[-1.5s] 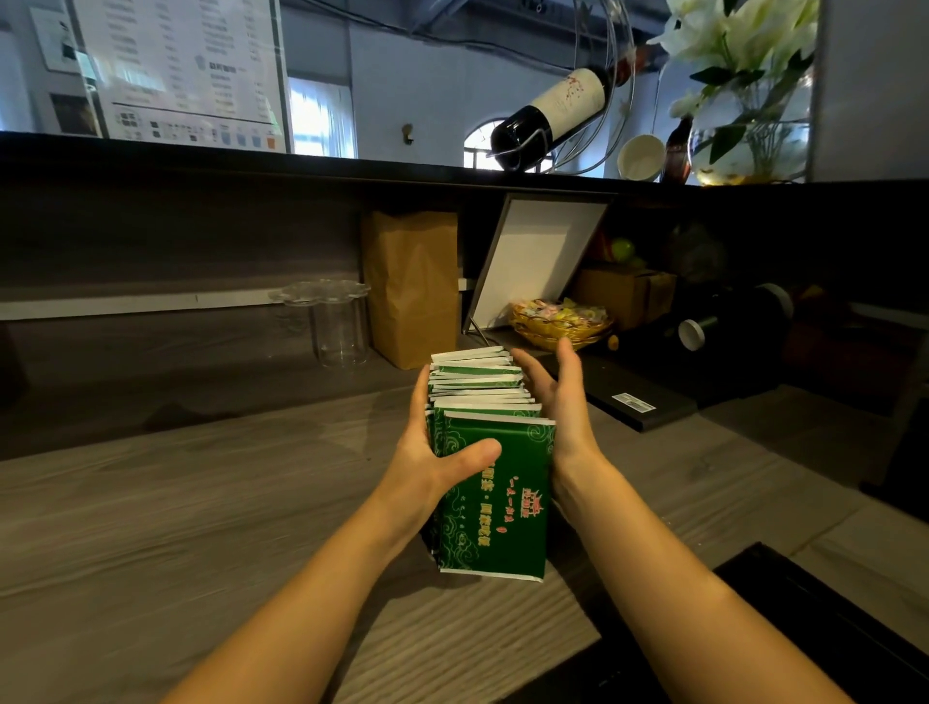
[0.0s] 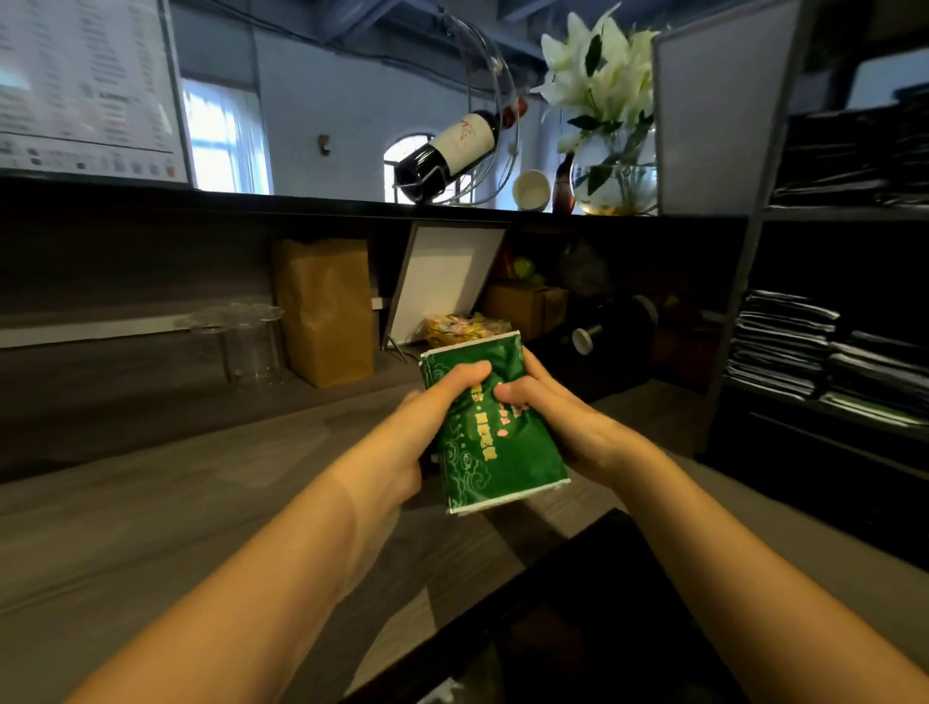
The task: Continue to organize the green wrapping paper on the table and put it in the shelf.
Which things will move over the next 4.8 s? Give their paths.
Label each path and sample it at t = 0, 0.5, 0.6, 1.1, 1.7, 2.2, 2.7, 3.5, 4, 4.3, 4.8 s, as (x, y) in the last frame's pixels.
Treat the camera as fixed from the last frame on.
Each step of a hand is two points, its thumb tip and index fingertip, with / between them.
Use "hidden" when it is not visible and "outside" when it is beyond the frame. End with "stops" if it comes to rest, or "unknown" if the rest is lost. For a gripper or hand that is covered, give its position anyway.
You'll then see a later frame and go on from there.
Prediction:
stack of green paper packets: (492, 424) (650, 371) (675, 357) (805, 208) outside outside outside outside outside outside outside
left hand: (513, 372)/(502, 384) (662, 328)/(653, 359) (680, 311)/(689, 337) (797, 158)/(800, 220) outside outside outside outside outside outside outside
right hand: (489, 396)/(484, 340) (652, 326)/(616, 337) (693, 298)/(642, 317) (815, 290)/(818, 146) outside outside outside outside outside outside outside

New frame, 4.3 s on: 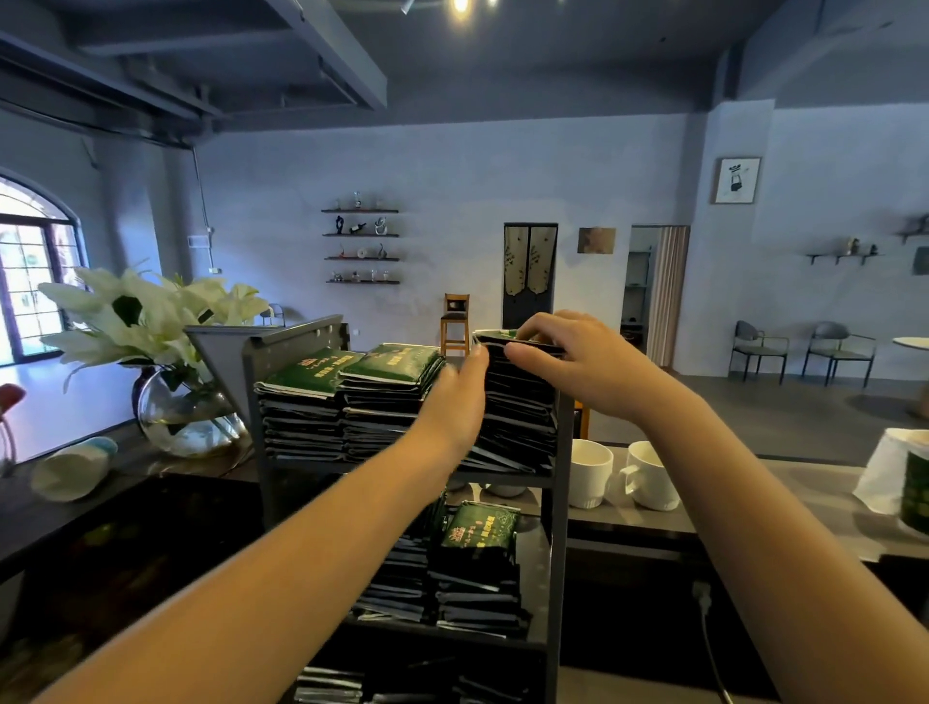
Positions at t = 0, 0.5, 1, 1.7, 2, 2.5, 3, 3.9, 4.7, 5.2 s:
stack of green paper packets: (517, 404) (519, 402) (519, 399) (520, 399) (520, 398) (493, 424) (491, 424) (513, 400) (524, 398) (524, 394)
left hand: (487, 341)/(480, 355) (484, 356)/(472, 373) (479, 346)/(473, 367) (516, 440)/(495, 382) (514, 431)/(496, 371) (384, 431)/(389, 422) (414, 429)/(417, 412) (490, 417)/(503, 413) (484, 335)/(503, 347) (489, 317)/(512, 322)
right hand: (499, 348)/(507, 345) (495, 357)/(500, 332) (499, 351)/(506, 332) (507, 359)/(509, 329) (506, 360)/(509, 326) (393, 373)/(381, 352) (449, 406)/(431, 350) (492, 373)/(486, 331) (503, 340)/(511, 334) (509, 323)/(507, 311)

